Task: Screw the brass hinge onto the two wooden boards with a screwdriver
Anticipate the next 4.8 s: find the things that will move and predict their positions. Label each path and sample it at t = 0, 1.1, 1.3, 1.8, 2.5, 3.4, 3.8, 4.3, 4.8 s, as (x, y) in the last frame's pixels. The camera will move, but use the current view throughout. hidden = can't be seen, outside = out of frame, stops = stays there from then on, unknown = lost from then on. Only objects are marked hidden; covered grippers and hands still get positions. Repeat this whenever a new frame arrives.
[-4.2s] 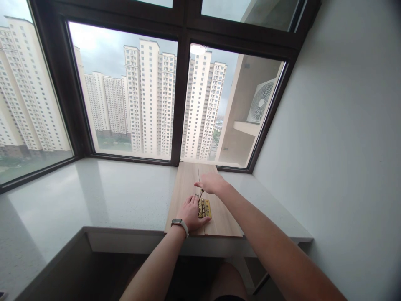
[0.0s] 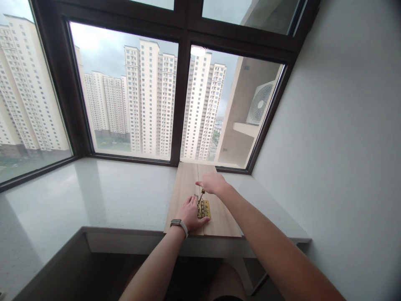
yellow and black screwdriver: (203, 191) (204, 192) (205, 192) (208, 180) (198, 199) (203, 190) (213, 180) (216, 192) (215, 194)

